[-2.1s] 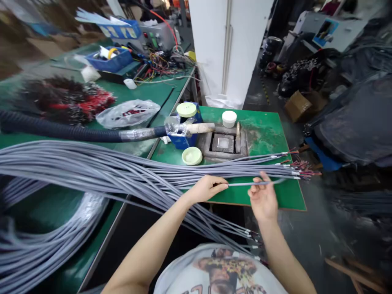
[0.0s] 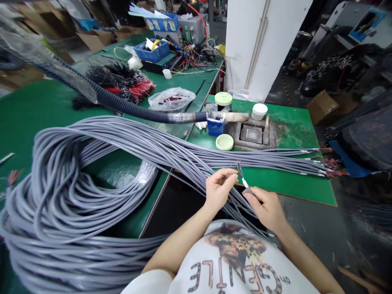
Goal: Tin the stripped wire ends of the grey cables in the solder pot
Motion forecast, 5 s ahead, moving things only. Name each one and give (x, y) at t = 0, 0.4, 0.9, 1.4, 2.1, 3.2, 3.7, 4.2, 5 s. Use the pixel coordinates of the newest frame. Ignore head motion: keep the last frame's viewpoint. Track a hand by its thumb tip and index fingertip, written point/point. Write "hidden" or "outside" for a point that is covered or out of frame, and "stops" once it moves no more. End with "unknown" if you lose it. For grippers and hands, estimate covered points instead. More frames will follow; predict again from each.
grey cable with stripped ends: (249, 189) (260, 186) (272, 183) (278, 184) (277, 190) (266, 193) (268, 194) (266, 193) (266, 191)
left hand: (237, 176)/(238, 174) (256, 171)/(250, 171) (270, 168)/(265, 169) (275, 164)/(271, 165) (274, 166)/(271, 170) (258, 168)/(257, 169) (257, 167)/(258, 167) (258, 163)/(256, 167) (261, 163)/(258, 163)
right hand: (247, 194)/(243, 198) (258, 191)/(254, 193) (274, 185)/(265, 190) (277, 182)/(268, 190) (276, 180)/(268, 187) (265, 182)/(258, 189) stops

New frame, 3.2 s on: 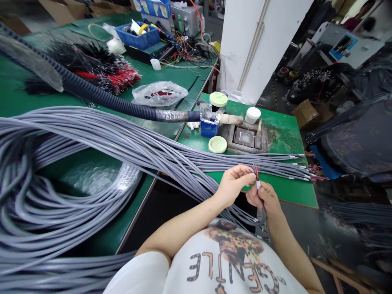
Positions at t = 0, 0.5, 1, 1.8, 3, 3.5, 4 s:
grey cable with stripped ends: (261, 200) (263, 201) (262, 200) (261, 198) (267, 190) (258, 181) (256, 181)
left hand: (255, 176)/(253, 175) (253, 174)/(254, 173) (254, 170)/(252, 174) (258, 170)/(254, 169) (230, 166)/(230, 160) (221, 168)/(224, 166) (221, 168)/(225, 166)
right hand: (260, 189)/(252, 195) (261, 187)/(254, 192) (260, 189)/(253, 195) (259, 187)/(252, 193) (249, 156)/(251, 163) (225, 140)/(226, 143) (223, 140)/(224, 142)

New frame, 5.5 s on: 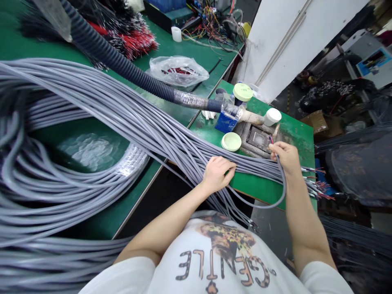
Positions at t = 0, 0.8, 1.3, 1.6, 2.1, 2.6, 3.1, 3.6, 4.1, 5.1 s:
grey cable with stripped ends: (282, 196) (271, 205) (265, 203) (264, 206) (254, 199) (290, 206) (277, 171) (272, 169) (288, 169) (279, 160)
left hand: (234, 169)/(237, 168) (259, 175)/(254, 171) (260, 185)/(259, 185) (262, 193)/(257, 190) (251, 179)/(252, 176) (242, 169)/(244, 166) (224, 159)/(225, 158) stops
right hand: (269, 146)/(270, 151) (265, 181)/(261, 166) (265, 179)/(263, 171) (261, 173)/(259, 178) (266, 177)/(264, 173) (262, 170)/(260, 160) (251, 132)/(247, 132) (244, 131)/(240, 132) (274, 129)/(269, 129) (274, 130)/(272, 133)

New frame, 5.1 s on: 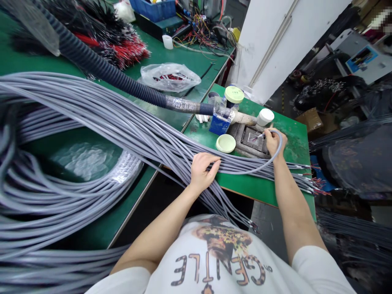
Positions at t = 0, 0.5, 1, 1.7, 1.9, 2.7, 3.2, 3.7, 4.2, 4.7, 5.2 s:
grey cable with stripped ends: (274, 158) (286, 201) (257, 208) (257, 209) (257, 210) (249, 202) (246, 197) (245, 195) (244, 196) (246, 193) (254, 206)
left hand: (219, 163)/(220, 161) (229, 169)/(231, 167) (253, 186)/(257, 194) (255, 193)/(254, 205) (252, 193)/(250, 199) (243, 179)/(243, 177) (244, 178)/(241, 178) (243, 177)/(241, 177) (242, 176)/(239, 179) (242, 176)/(237, 178) (239, 176)/(235, 177)
right hand: (267, 130)/(265, 132) (265, 168)/(266, 160) (255, 211)/(255, 209) (254, 204)/(251, 210) (252, 197)/(246, 208) (241, 193)/(241, 203) (239, 193)/(240, 204) (238, 194)/(243, 208) (237, 195)/(243, 207) (239, 191)/(242, 202) (244, 184)/(240, 191)

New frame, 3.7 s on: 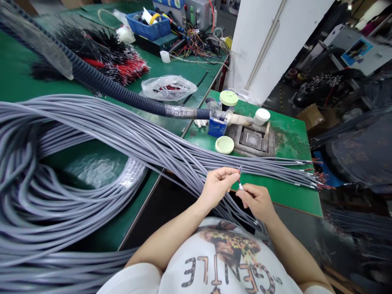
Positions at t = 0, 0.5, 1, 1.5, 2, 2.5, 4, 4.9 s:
grey cable with stripped ends: (244, 192) (244, 192) (245, 190) (253, 201) (247, 202) (245, 202) (264, 185) (274, 180)
right hand: (238, 191)/(243, 204) (237, 192)/(243, 204) (239, 188)/(242, 199) (242, 180)/(239, 188) (240, 175)/(240, 184) (239, 172)/(239, 178) (226, 142)/(231, 144) (258, 136)/(263, 140)

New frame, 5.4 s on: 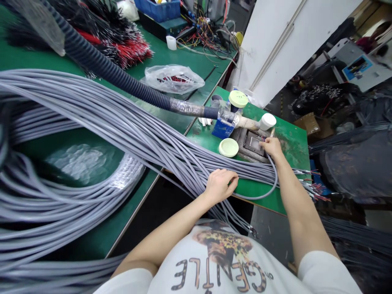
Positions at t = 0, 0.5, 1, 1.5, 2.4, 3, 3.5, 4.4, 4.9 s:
grey cable with stripped ends: (274, 187) (281, 201) (272, 201) (292, 240) hidden hidden hidden hidden hidden
grey cable with stripped ends: hidden hidden hidden hidden (281, 221) (267, 216) (264, 211) (256, 206) (258, 205)
left hand: (236, 179)/(238, 179) (238, 179)/(240, 178) (266, 184)/(261, 193) (257, 191)/(257, 187) (263, 215)/(261, 213) (272, 201)/(262, 200) (262, 204)/(262, 203) (256, 197)/(254, 194) (258, 198)/(257, 197)
right hand: (260, 143)/(264, 147) (269, 161)/(265, 155) (260, 195)/(262, 172) unknown

